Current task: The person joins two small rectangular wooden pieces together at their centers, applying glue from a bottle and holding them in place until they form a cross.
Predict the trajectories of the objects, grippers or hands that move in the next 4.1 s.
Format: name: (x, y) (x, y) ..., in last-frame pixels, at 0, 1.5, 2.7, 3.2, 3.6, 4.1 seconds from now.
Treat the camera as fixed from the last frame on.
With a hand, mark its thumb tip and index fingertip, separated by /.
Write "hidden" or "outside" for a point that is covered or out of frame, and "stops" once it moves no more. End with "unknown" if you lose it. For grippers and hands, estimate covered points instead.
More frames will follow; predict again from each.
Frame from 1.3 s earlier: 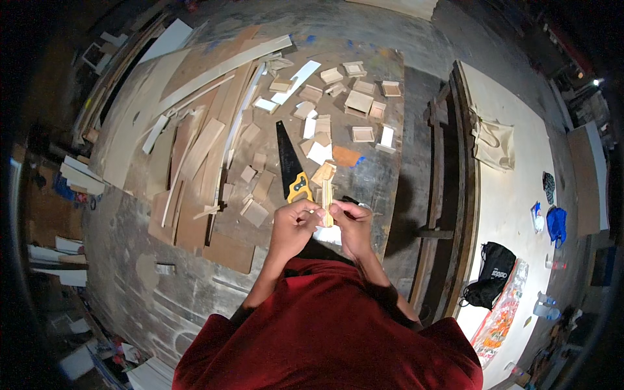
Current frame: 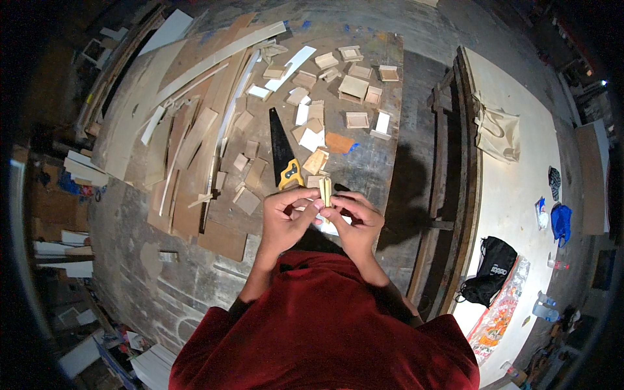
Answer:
right hand: (325, 211)/(332, 198) (337, 193)/(345, 181) (343, 185)/(346, 179) (341, 203)/(350, 185) (338, 207)/(347, 189) (347, 206)/(358, 190)

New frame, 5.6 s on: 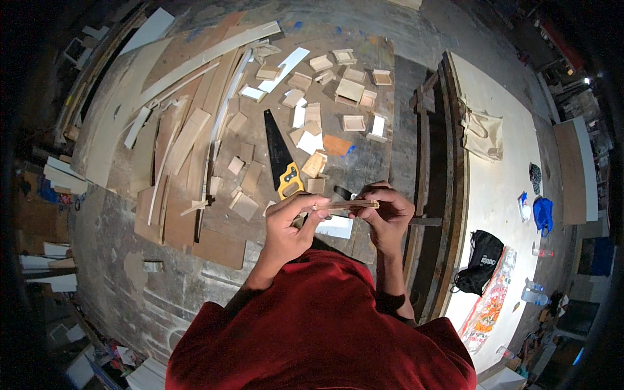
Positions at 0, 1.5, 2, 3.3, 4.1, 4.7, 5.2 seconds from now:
small bundle of narrow wooden strips: (346, 205) (319, 230) (322, 212) (319, 207) (291, 215) (279, 216) (279, 227)
left hand: (326, 210)/(324, 200) (316, 228)/(326, 227) (319, 226)/(324, 230) (319, 220)/(322, 221) (289, 215)/(296, 212) (275, 216)/(280, 208) (278, 229)/(282, 220)
right hand: (358, 210)/(366, 196) (325, 212)/(326, 194) (323, 215)/(329, 196) (326, 206)/(325, 200) (349, 249)/(349, 247) (370, 215)/(384, 209) (373, 200)/(375, 197)

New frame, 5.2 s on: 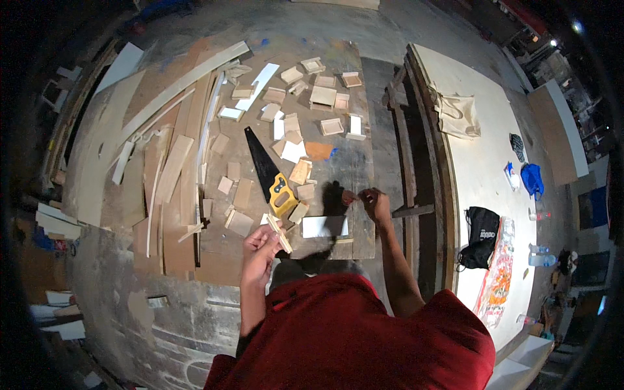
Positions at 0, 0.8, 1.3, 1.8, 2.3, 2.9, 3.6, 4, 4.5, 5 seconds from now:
small bundle of narrow wooden strips: (278, 233) (321, 247) (378, 247) (397, 252) (398, 251) (386, 248) (387, 252) stops
flat glue-coated spreader stick: (359, 197) (370, 194) (412, 221) (416, 229) (417, 225) (419, 228) (409, 230) (408, 229) (413, 232) (411, 225)
left hand: (277, 234)/(279, 226) (318, 251)/(314, 239) (373, 254)/(374, 240) (392, 257)/(394, 241) (393, 256)/(396, 241) (382, 254)/(383, 239) (385, 255)/(386, 242) (384, 256)/(385, 241) (380, 256)/(383, 242) (385, 259)/(388, 246)
right hand: (363, 195)/(364, 193) (392, 190)/(386, 190) (434, 225)/(429, 219) (435, 234)/(435, 226) (435, 233)/(436, 225) (440, 231)/(437, 226) (432, 223)/(425, 227) (431, 224)/(423, 229) (439, 224)/(430, 226) (435, 216)/(428, 223)

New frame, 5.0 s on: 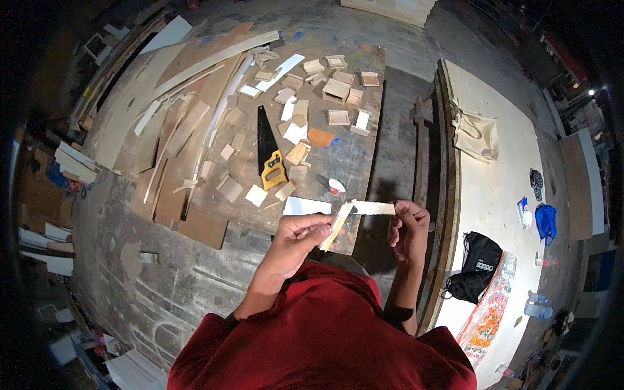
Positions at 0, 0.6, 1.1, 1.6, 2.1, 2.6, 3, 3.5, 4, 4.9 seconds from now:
small bundle of narrow wooden strips: (336, 226) (337, 214) (351, 202) (347, 187) (348, 186) (348, 188) (324, 190) (311, 204) (304, 193) (219, 185)
flat glue-coated spreader stick: (373, 208) (380, 201) (384, 188) (396, 180) (386, 171) (400, 176) (378, 212) (381, 223) (358, 175) (258, 178)
left hand: (329, 231)/(337, 219) (328, 216)/(335, 205) (347, 205)/(351, 194) (339, 187)/(344, 179) (339, 187)/(348, 179) (339, 189)/(349, 181) (316, 192)/(324, 185) (303, 206)/(309, 199) (296, 196)/(302, 187) (213, 197)/(216, 185)
right hand: (402, 204)/(393, 211) (412, 206)/(408, 202) (416, 200)/(412, 196) (425, 192)/(422, 187) (417, 182)/(412, 177) (425, 188)/(419, 183) (396, 212)/(391, 215) (394, 229)/(390, 234) (386, 191)/(386, 178) (286, 196)/(278, 181)

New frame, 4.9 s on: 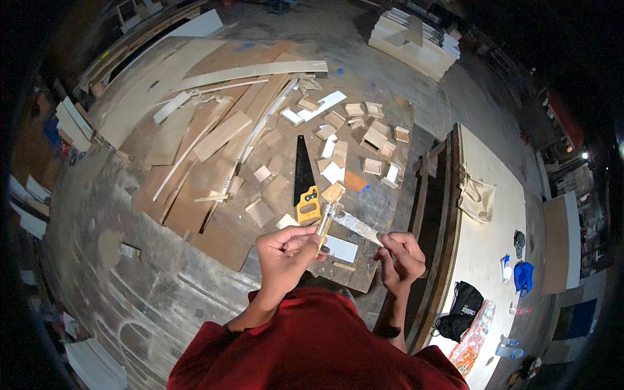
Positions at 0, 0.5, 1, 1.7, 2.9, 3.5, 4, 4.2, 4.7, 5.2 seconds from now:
small bundle of narrow wooden strips: (324, 227) (322, 228) (317, 227) (286, 226) (336, 254) (338, 248) (336, 232) (345, 232) (337, 222) (316, 205)
flat glue-coated spreader stick: (359, 227) (353, 217) (353, 216) (382, 255) (413, 258) (407, 239) hidden hidden hidden hidden
left hand: (316, 238)/(319, 227) (315, 239)/(317, 229) (309, 242)/(308, 230) (278, 238)/(280, 228) (328, 260)/(329, 254) (337, 264)/(335, 251) (337, 246)/(331, 227) (342, 246)/(340, 226) (333, 236)/(334, 217) (316, 219)/(316, 203)
right hand: (381, 247)/(384, 235) (380, 240)/(381, 231) (379, 236)/(381, 226) (395, 267)/(389, 266) (430, 262)/(424, 255) (424, 250)/(425, 242) (395, 239)/(393, 233) (382, 234)/(381, 231) (374, 228)/(376, 232) (377, 230)/(378, 235)

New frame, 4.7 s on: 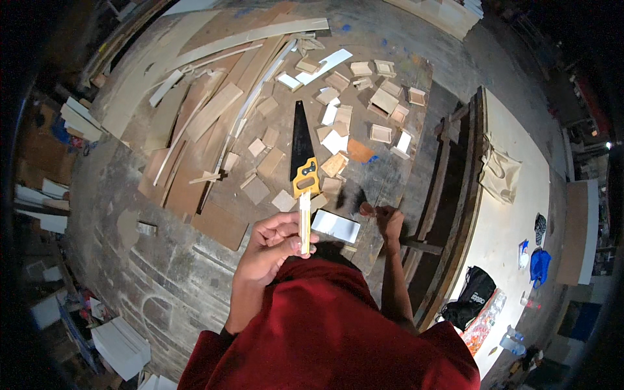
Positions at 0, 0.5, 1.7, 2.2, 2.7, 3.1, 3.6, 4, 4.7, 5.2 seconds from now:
small bundle of narrow wooden strips: (305, 223) (282, 202) (265, 213) (255, 221) (249, 235) (248, 248) (245, 246) (249, 248) (269, 262) (274, 261)
flat glue-coated spreader stick: hidden hidden (302, 195) (301, 198) (292, 211) (289, 219) (288, 226) (292, 228) (309, 239) (311, 246)
left hand: (298, 242)/(303, 216) (280, 220)/(284, 198) (251, 221)/(263, 207) (241, 231)/(252, 218) (235, 244)/(247, 232) (235, 259)/(244, 249) (234, 258)/(243, 247) (236, 259)/(246, 248) (253, 270)/(263, 259) (258, 272)/(268, 261)
right hand: (378, 207)/(380, 211) (381, 209)/(383, 213) (330, 224)/(332, 212) (334, 226)/(336, 217) (321, 233)/(320, 227) (319, 238)/(317, 229) (315, 238)/(311, 229) (323, 241)/(319, 233) (340, 239)/(331, 239) (344, 246)/(336, 248)

